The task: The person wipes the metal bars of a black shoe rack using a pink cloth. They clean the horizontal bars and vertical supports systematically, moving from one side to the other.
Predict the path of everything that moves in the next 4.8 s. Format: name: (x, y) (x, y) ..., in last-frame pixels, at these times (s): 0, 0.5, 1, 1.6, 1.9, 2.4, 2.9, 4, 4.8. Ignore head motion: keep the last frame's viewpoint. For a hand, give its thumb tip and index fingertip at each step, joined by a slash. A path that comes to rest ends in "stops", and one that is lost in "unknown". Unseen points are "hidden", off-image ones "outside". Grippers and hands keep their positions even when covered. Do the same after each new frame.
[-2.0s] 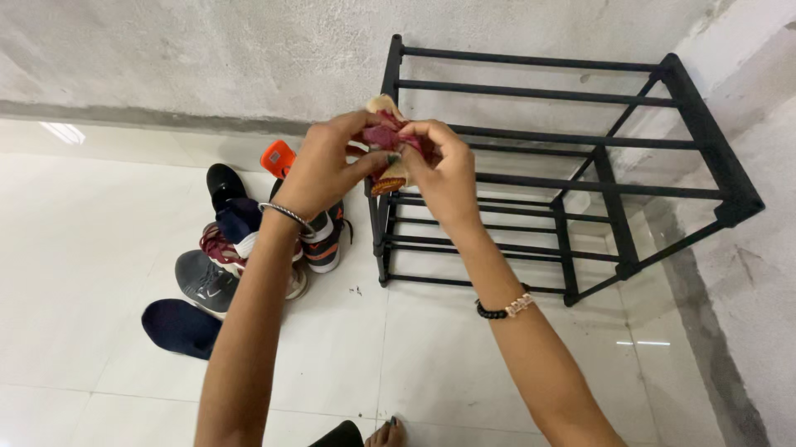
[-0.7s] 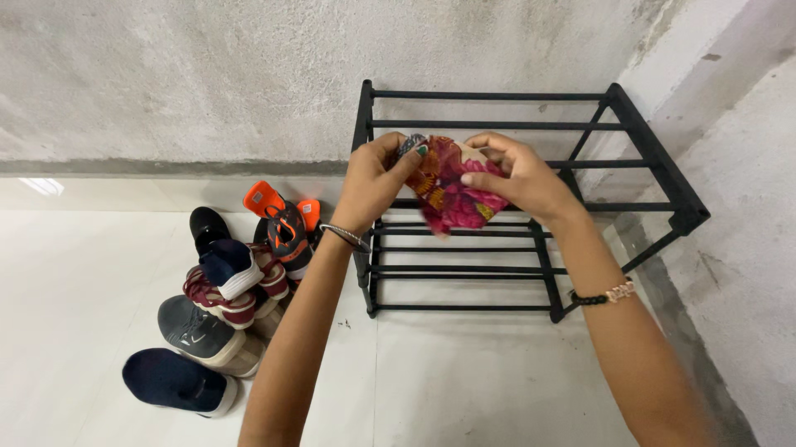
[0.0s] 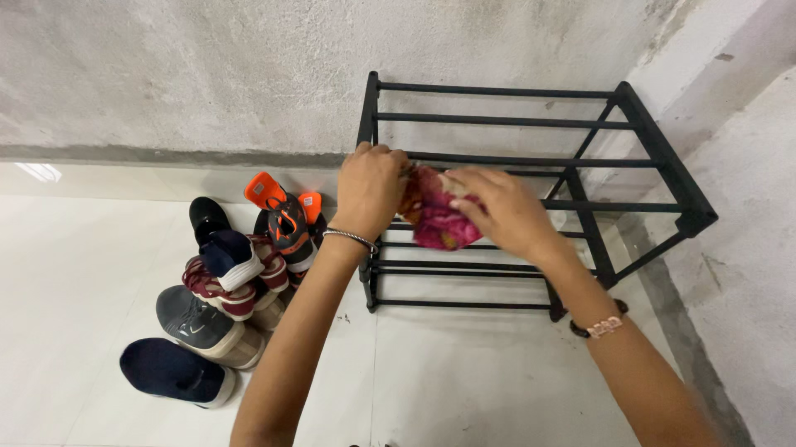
pink floral cloth: (438, 211) (447, 187) (460, 153) (492, 151) (491, 162) (499, 169) (454, 212) (433, 207) (446, 181)
left hand: (401, 173)/(401, 164) (431, 191)/(433, 159) (429, 123)/(434, 116) (500, 112)/(501, 92) (487, 122)/(482, 113) (483, 118)/(492, 103) (435, 206)/(437, 193) (420, 214)/(413, 186) (429, 171)/(434, 145)
right hand: (456, 204)/(451, 175) (450, 150)/(449, 145) (507, 119)/(504, 108) (505, 50)/(474, 43) (542, 124)/(534, 100) (524, 166)/(507, 137) (460, 230)/(457, 185) (440, 208)/(441, 190) (475, 163)/(460, 146)

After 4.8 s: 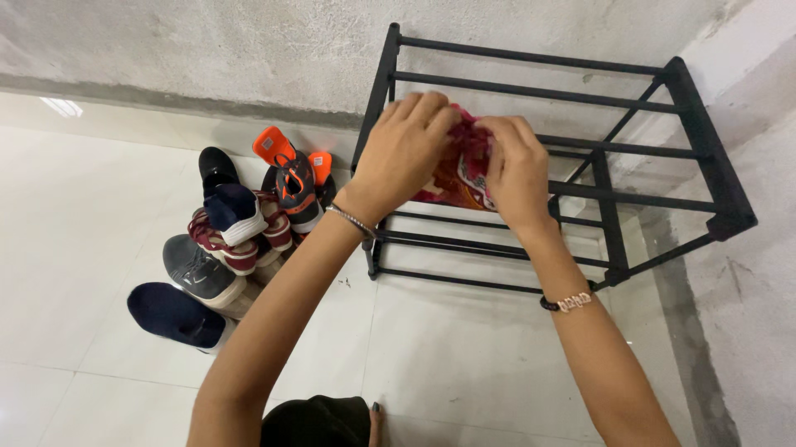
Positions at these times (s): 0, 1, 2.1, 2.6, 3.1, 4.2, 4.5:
pink floral cloth: (461, 161) (624, 173) (683, 182) (630, 188) (479, 174) (593, 156) (568, 151)
left hand: (444, 149)/(452, 120) (579, 197)/(603, 170) (627, 196)/(638, 186) (594, 196)/(611, 176) (449, 173)/(465, 157) (558, 147)/(562, 141) (529, 143)/(532, 135)
right hand: (497, 143)/(482, 123) (632, 193)/(632, 180) (679, 200)/(685, 181) (639, 198)/(648, 173) (499, 188)/(489, 174) (629, 152)/(616, 135) (604, 142)/(590, 130)

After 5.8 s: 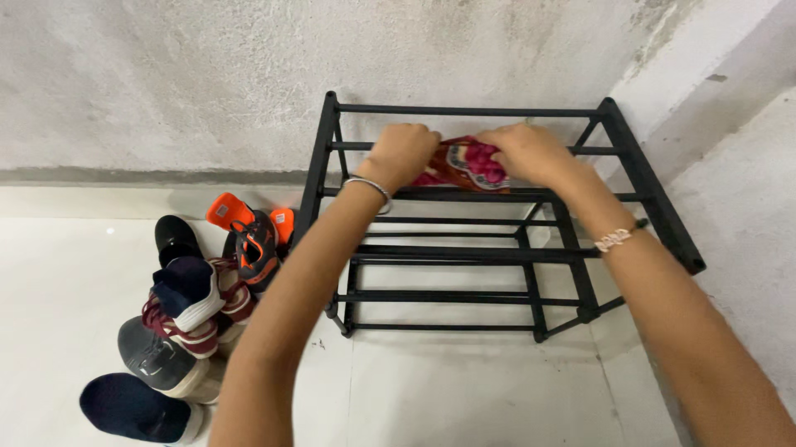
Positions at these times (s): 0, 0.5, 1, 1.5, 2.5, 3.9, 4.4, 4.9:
pink floral cloth: (463, 165) (392, 162) (366, 122) (459, 126) (616, 132) (398, 217) (328, 175) (348, 117)
left hand: (427, 150)/(429, 147) (353, 150)/(357, 143) (343, 110)/(346, 98) (435, 115)/(437, 113) (595, 150)/(616, 142) (358, 257)/(372, 229) (300, 196)/(318, 169) (329, 126)/(342, 107)
right hand: (497, 157)/(475, 137) (423, 153)/(408, 137) (386, 112)/(368, 93) (487, 115)/(473, 102) (665, 150)/(644, 123) (420, 249)/(404, 237) (347, 184)/(327, 163) (364, 128)/(346, 109)

